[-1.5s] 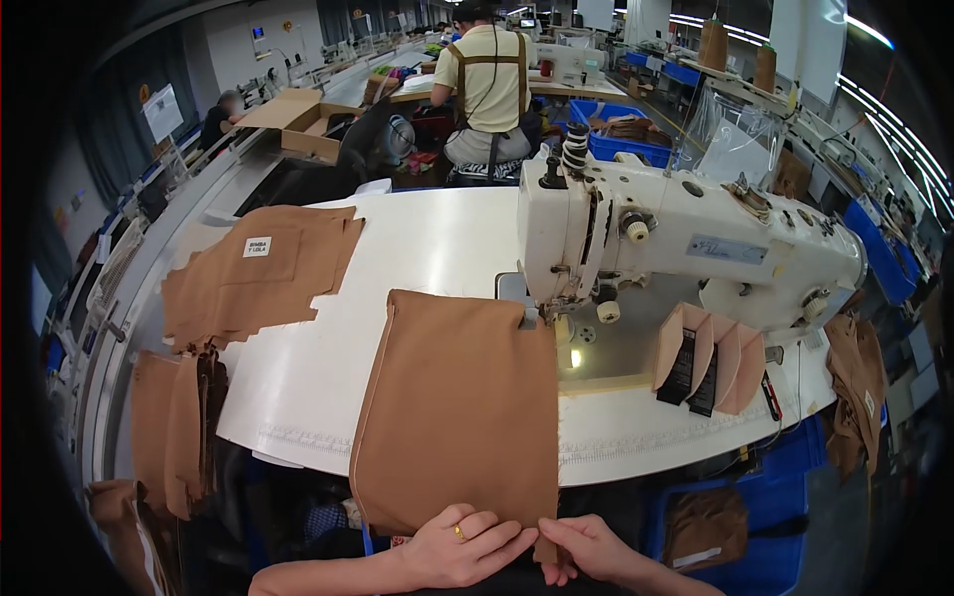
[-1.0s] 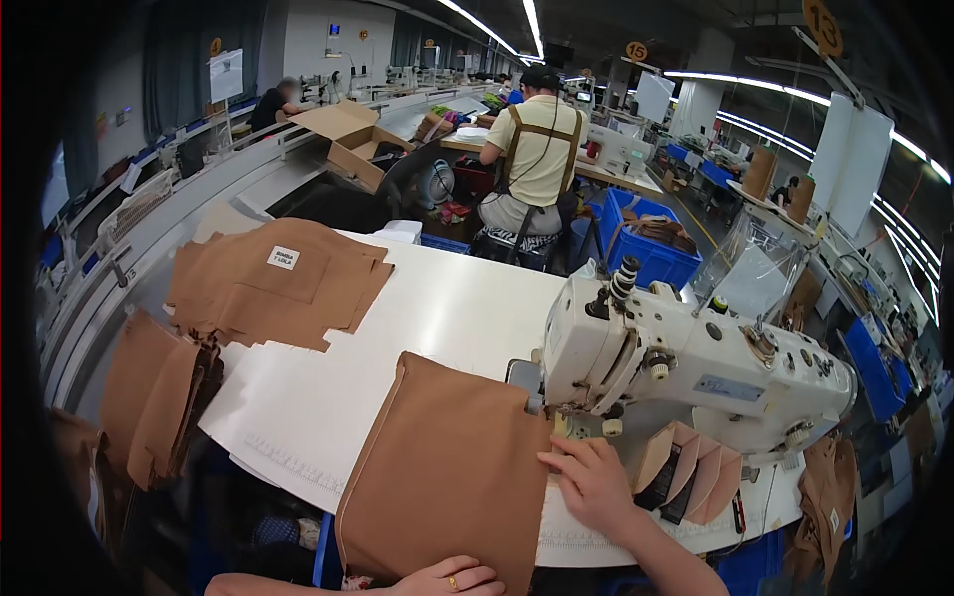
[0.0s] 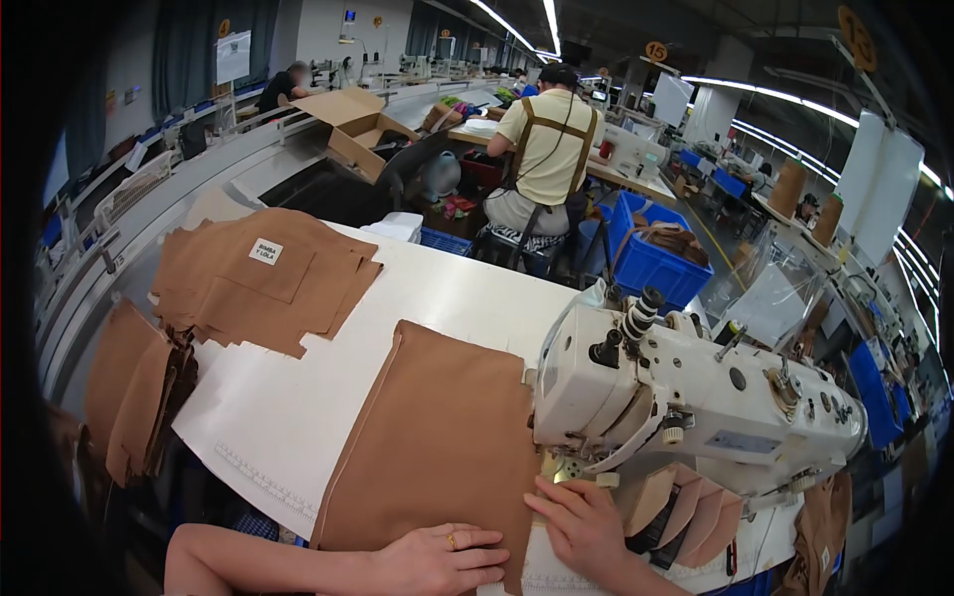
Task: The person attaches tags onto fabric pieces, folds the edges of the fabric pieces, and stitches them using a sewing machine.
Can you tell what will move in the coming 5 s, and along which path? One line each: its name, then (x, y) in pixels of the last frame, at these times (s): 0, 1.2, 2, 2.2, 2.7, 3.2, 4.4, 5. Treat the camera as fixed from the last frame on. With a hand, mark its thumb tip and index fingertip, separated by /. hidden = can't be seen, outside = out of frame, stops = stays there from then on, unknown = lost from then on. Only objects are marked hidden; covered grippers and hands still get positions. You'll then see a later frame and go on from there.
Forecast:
brown fabric bag lining: (432, 447) (448, 384) (459, 346) (452, 346) (369, 457) (392, 454) (388, 447) (387, 442)
left hand: (472, 584)/(502, 573) (502, 506)/(517, 491) (513, 443)/(523, 434) (505, 428)/(508, 416) (499, 480)/(492, 464) (513, 485)/(512, 472) (514, 489)/(529, 473) (513, 486)/(526, 464)
right hand: (553, 521)/(530, 499) (550, 523)/(533, 504) (557, 499)/(540, 478) (529, 525)/(518, 501) (477, 591)/(477, 561) (532, 499)/(521, 503) (515, 519)/(528, 497) (520, 509)/(534, 487)

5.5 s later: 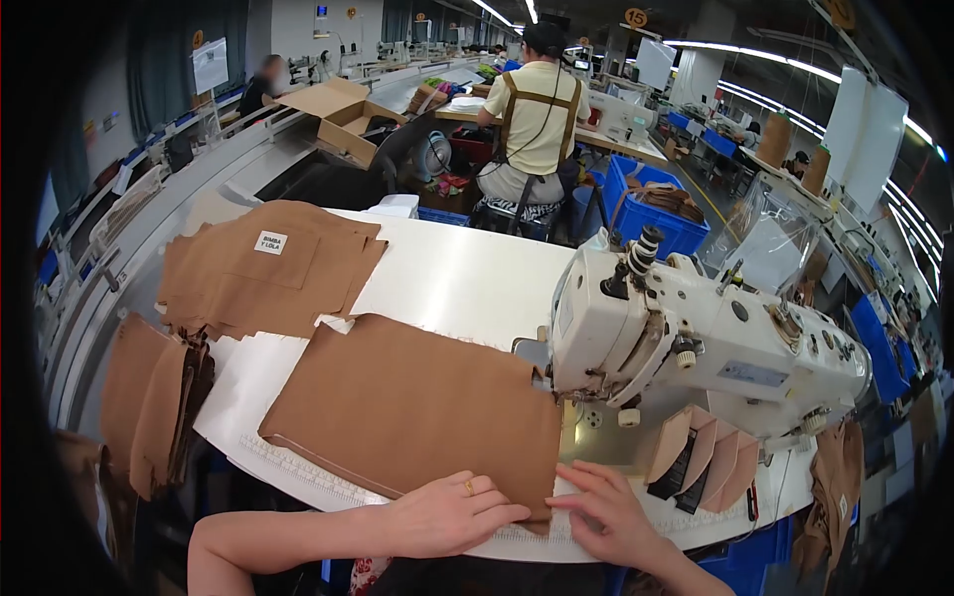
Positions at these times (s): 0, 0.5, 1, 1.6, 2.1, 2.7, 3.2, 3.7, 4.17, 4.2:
brown fabric bag lining: (417, 413) (414, 420) (419, 421) (425, 390) (430, 359) (434, 340) (439, 338) (441, 338) (440, 331) (439, 329)
left hand: (494, 531)/(521, 512) (517, 536)/(534, 513) (515, 539)/(529, 528) (523, 501)/(537, 490) (522, 463)/(544, 449) (527, 436)/(548, 424) (525, 434)/(552, 419) (519, 445)/(547, 425) (525, 428)/(554, 407) (525, 428)/(553, 407)
right hand: (573, 515)/(552, 500) (538, 537)/(538, 526) (564, 510)/(556, 496) (577, 473)/(558, 455) (575, 467)/(558, 447) (579, 441)/(563, 420) (581, 450)/(566, 427) (579, 453)/(562, 430) (568, 445)/(572, 439) (569, 445)/(572, 439)

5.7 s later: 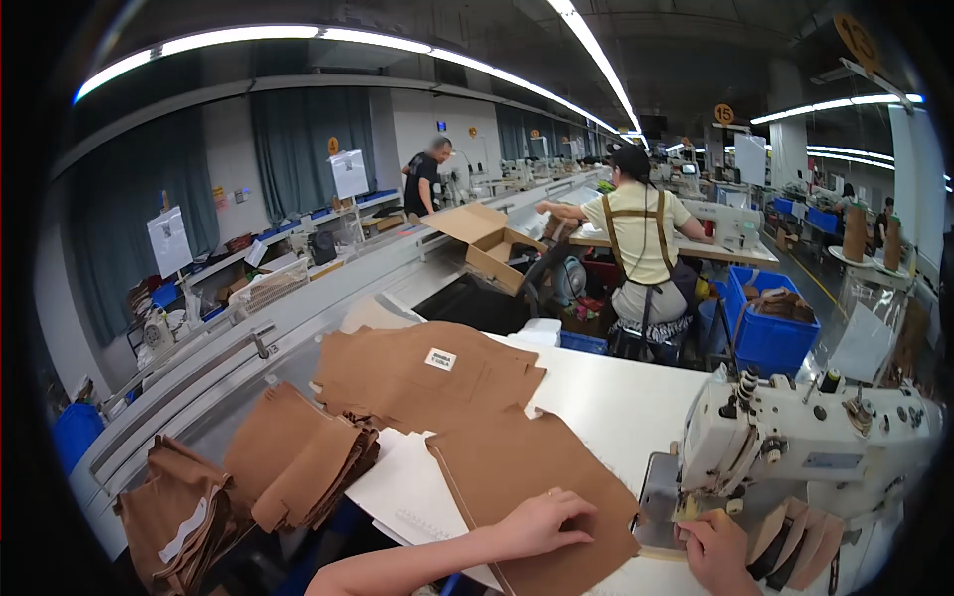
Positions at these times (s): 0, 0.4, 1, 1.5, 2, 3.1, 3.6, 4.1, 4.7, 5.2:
brown fabric bag lining: (529, 484) (538, 497) (553, 504) (566, 522) (572, 534) (546, 560) (542, 560) (533, 564) (512, 568) (512, 572)
left hand: (590, 531)/(596, 510) (581, 518)/(586, 511) (554, 517)/(551, 506) (551, 530)/(564, 526) (569, 558)/(581, 547) (553, 526)/(561, 515) (550, 509)/(553, 503) (566, 536)/(561, 526) (541, 566)/(552, 557) (533, 567)/(543, 551)
right hand: (692, 537)/(685, 526) (687, 548)/(683, 535) (607, 532)/(605, 514) (617, 555)/(617, 549) (634, 568)/(624, 550) (613, 565)/(606, 548) (611, 569)/(604, 551) outside/(587, 589) outside outside

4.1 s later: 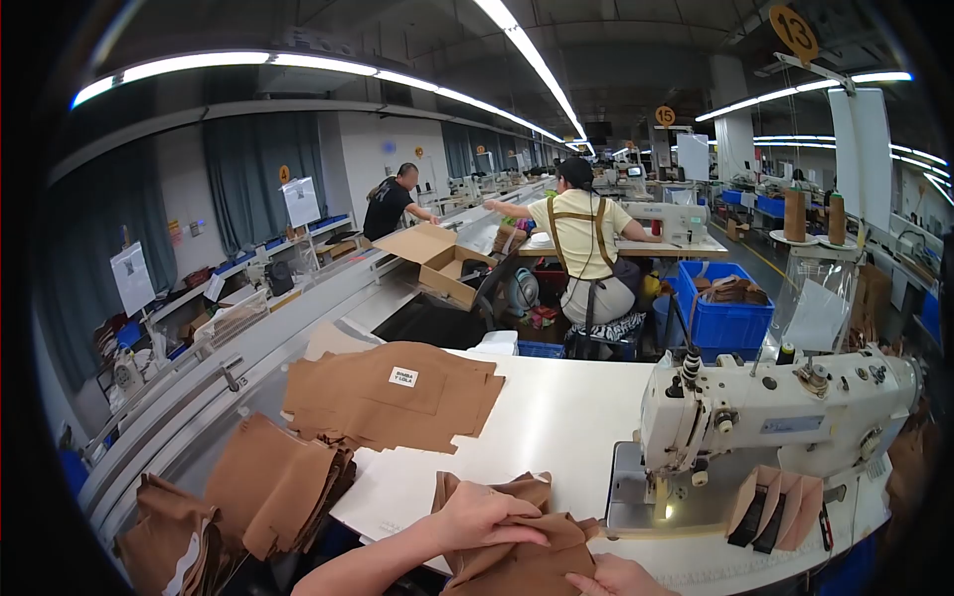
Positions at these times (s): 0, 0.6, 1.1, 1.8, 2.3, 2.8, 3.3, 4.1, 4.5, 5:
brown fabric bag lining: (514, 551) (496, 558) (497, 562) (496, 563) (496, 565) (494, 551) (506, 551) stops
left hand: (540, 522)/(534, 512) (521, 551)/(532, 544) (515, 554)/(523, 540) (511, 564)/(522, 554) (508, 558)/(518, 549) (523, 521)/(530, 508) (540, 522)/(549, 513) (524, 525)/(534, 519) (523, 529)/(531, 523) (530, 519)/(533, 514)
right hand: (573, 579)/(571, 570) (564, 595)/(557, 584) outside/(542, 582) outside/(539, 595) outside/(545, 588) (534, 583)/(532, 582) (561, 584)/(547, 577) (548, 592)/(537, 586) (552, 591)/(540, 584) (562, 581)/(548, 579)

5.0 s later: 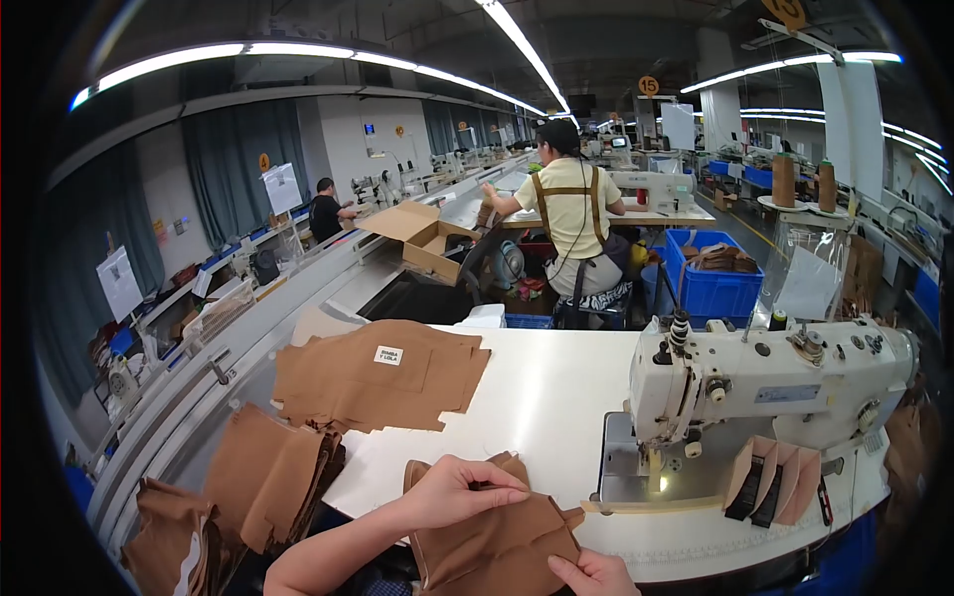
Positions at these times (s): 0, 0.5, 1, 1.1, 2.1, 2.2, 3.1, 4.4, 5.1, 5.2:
brown fabric bag lining: (492, 536) (468, 494) (540, 481) (544, 483) (544, 462) (543, 466) (543, 461) (559, 459) stops
left hand: (517, 496)/(521, 491) (523, 452)/(527, 445) (631, 470)/(637, 465) (633, 467)/(637, 461) (643, 514)/(665, 478) (640, 530)/(664, 487) (625, 501)/(638, 479) (626, 477)/(642, 453) (636, 482)/(650, 458) (637, 482)/(652, 458)
right hand: (554, 560)/(540, 559) (513, 518)/(496, 524) (637, 511)/(611, 533) (637, 510)/(614, 534) (644, 494)/(626, 509) (646, 491)/(630, 505) (644, 504)/(641, 489) (649, 509)/(644, 493) stops

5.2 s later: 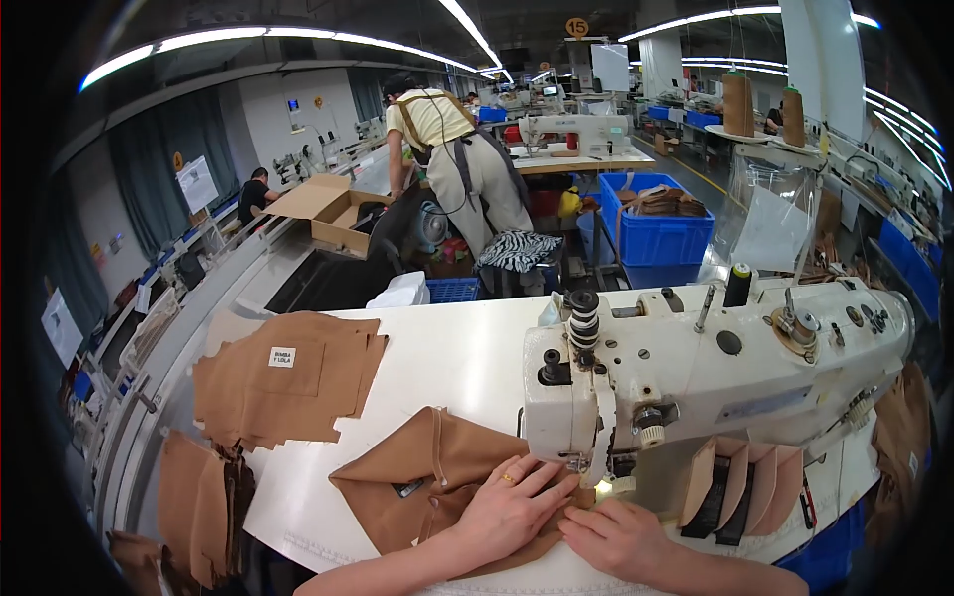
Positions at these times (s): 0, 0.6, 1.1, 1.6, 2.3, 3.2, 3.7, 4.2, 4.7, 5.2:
brown fabric bag lining: (447, 484) (450, 492) (446, 476) (448, 449) (434, 448) (314, 533) (277, 543) (390, 548) (406, 578) (282, 575)
left hand: (561, 505)/(577, 475) (553, 553)/(560, 528) (547, 540)/(560, 520) (546, 510)/(561, 490) (545, 507)/(557, 482) (323, 540)/(340, 544) (245, 499)/(251, 459) (255, 534)/(253, 510) (360, 530)/(367, 520) (242, 522)/(224, 504)
right hand: (578, 537)/(569, 527) (583, 556)/(577, 541) (580, 539)/(580, 529) (580, 532)/(577, 518) (573, 533)/(567, 520) (287, 501)/(277, 473) (347, 580)/(335, 547) (464, 534)/(452, 513) (458, 559)/(458, 534) outside/(352, 573)

